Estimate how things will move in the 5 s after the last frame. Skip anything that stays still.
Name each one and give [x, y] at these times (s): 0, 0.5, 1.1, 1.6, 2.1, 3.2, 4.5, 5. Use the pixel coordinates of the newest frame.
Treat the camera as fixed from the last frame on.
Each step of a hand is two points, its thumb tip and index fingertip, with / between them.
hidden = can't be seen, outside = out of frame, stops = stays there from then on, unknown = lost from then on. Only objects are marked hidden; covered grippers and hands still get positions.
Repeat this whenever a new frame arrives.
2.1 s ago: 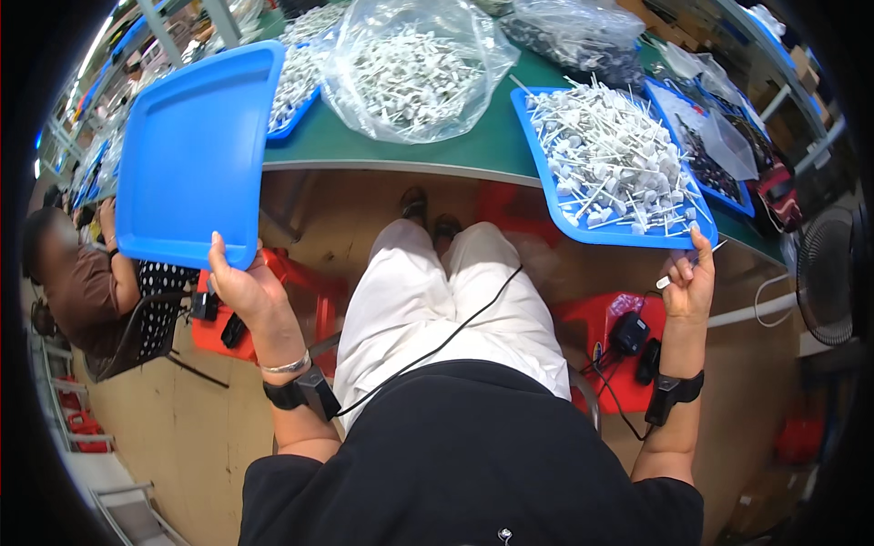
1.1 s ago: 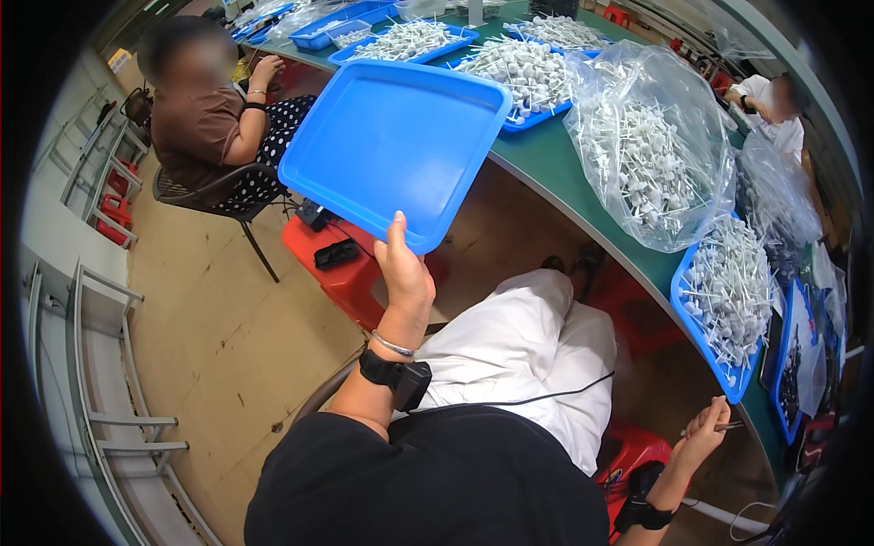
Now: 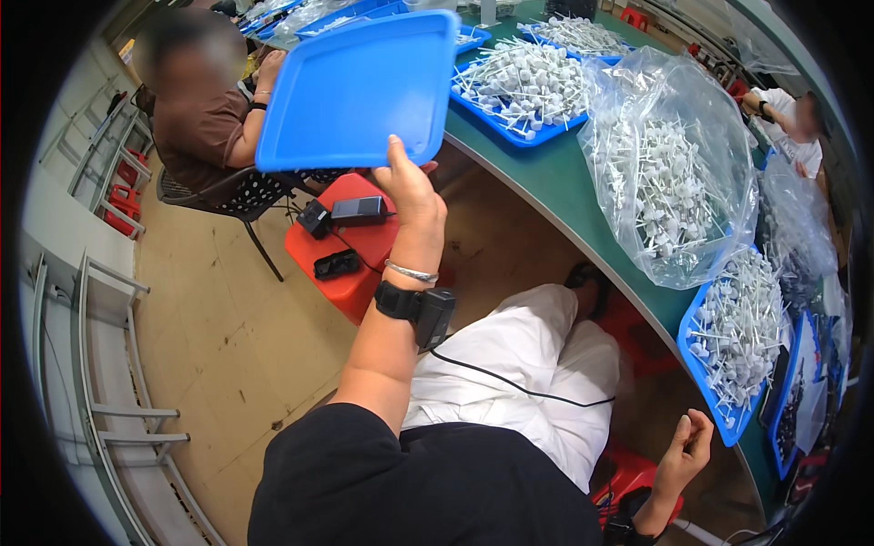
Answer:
empty blue tray: [358, 93] [374, 81] [672, 80] [624, 23] [732, 91] [482, 13] hidden outside
metal tweezers: hidden hidden hidden [696, 437] [701, 455] [699, 445] hidden [746, 323]
left hand: [387, 138]/[390, 136] [396, 136]/[402, 131] [639, 79]/[643, 92] [671, 43]/[662, 54] [735, 68]/[736, 79] outside/[474, 5] unknown
right hand: [685, 420]/[690, 413] [677, 410]/[683, 407] [693, 419]/[696, 417] [690, 412]/[695, 409] [695, 432]/[698, 433] [696, 426]/[693, 431] [714, 413]/[717, 413] [731, 317]/[716, 315]

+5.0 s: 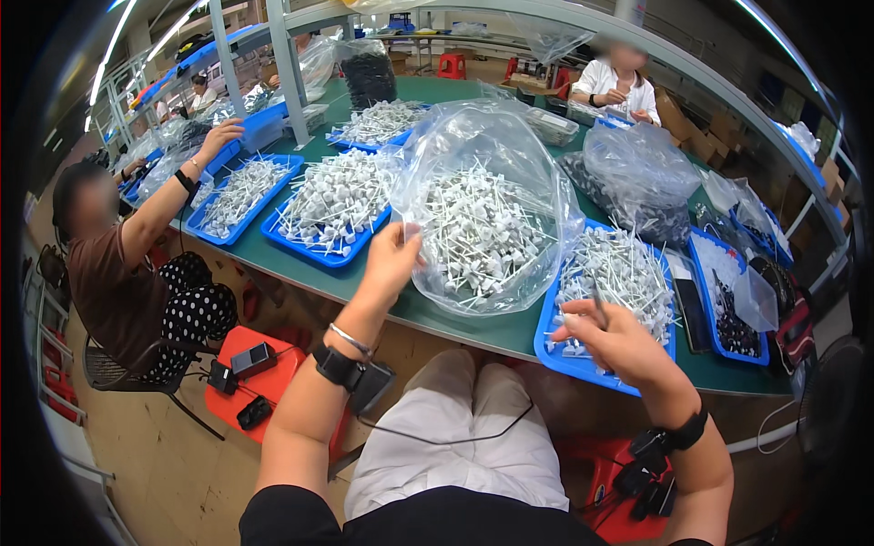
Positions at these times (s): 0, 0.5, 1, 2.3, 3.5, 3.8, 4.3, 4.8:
clear bag of white parts: [481, 216] [493, 193] [483, 171] [473, 226] stops
metal tweezers: [598, 306] [561, 303] hidden [550, 355] hidden hidden [718, 495] [698, 515]
left hand: [417, 235]/[411, 223] [426, 152]/[431, 148] [406, 164]/[430, 179] [367, 250]/[371, 240] [528, 352]/[539, 324] [551, 398]/[570, 369] outside [661, 500]/outside
right hand: [574, 313]/[567, 315] [550, 232]/[536, 256] [549, 203]/[541, 206] [529, 302]/[514, 319] [652, 338]/[655, 329] [663, 385]/[661, 374] unknown

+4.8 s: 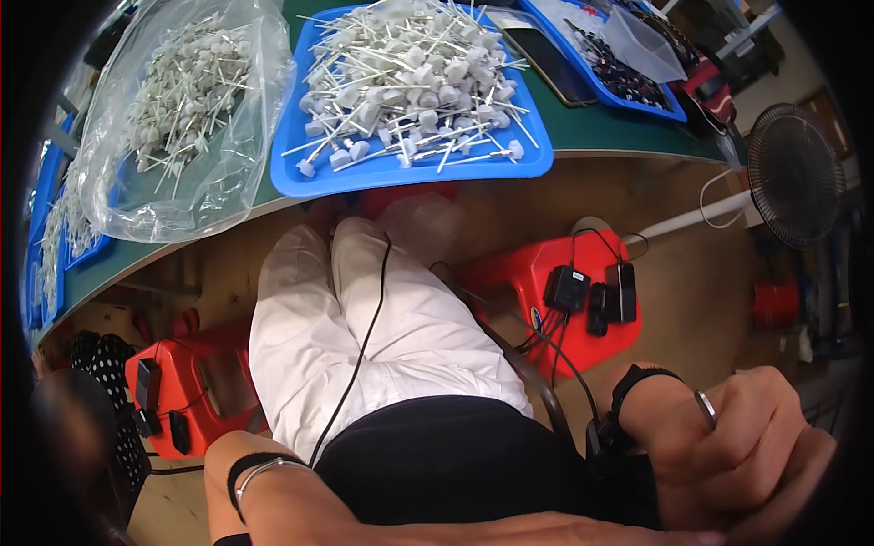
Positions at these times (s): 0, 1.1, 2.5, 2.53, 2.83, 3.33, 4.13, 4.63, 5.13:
metal tweezers: [706, 408] [691, 474] [540, 128] [538, 127] [499, 143] [505, 124] [476, 292] [440, 287] [417, 311]
white plastic part with stem: hidden hidden hidden hidden hidden hidden [412, 220] [370, 296] [385, 314]

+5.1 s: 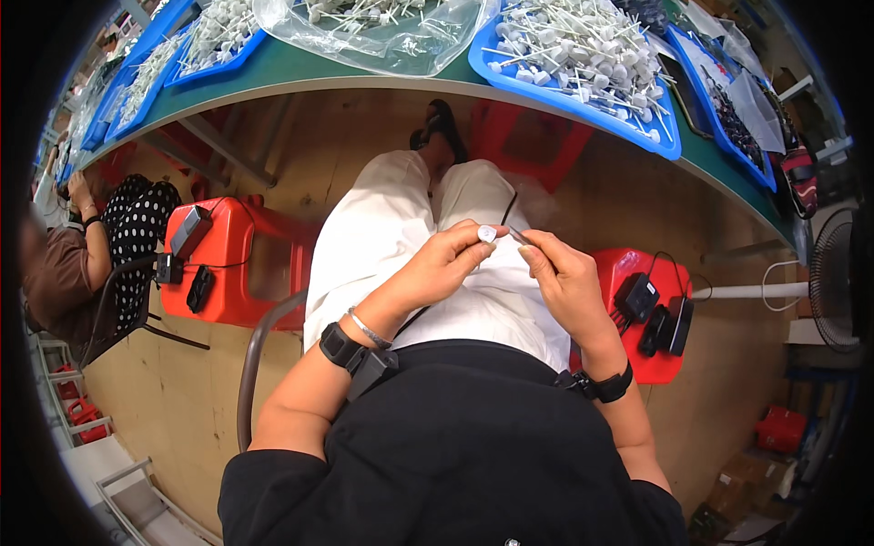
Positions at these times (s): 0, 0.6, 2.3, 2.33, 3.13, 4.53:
metal tweezers: [522, 239] [511, 249] [504, 257] [504, 257] [504, 263] [501, 267]
right hand: [523, 250]/[524, 237] [519, 261]/[520, 248] [515, 266]/[516, 266] [515, 266]/[516, 266] [513, 268]/[504, 282] [509, 271]/[498, 283]

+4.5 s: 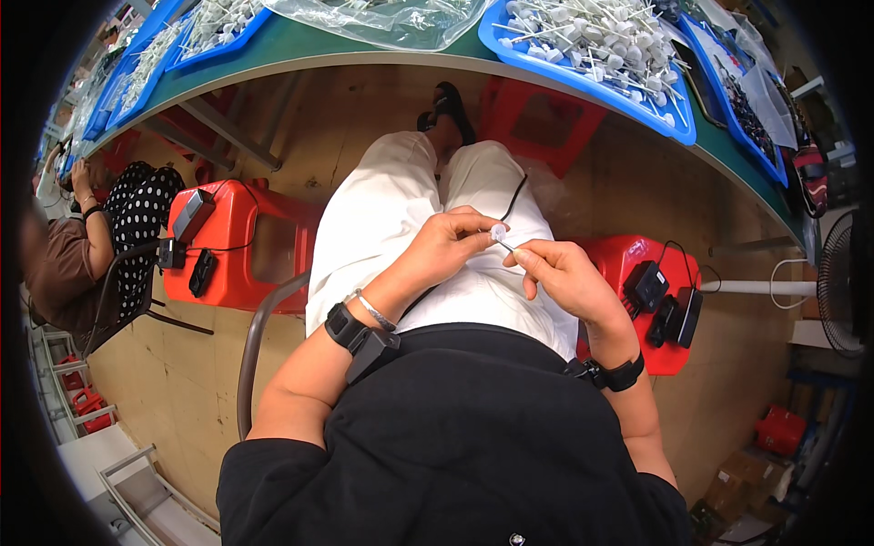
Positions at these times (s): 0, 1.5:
metal tweezers: [509, 250] [515, 228]
right hand: [518, 254]/[506, 266] [522, 241]/[524, 227]

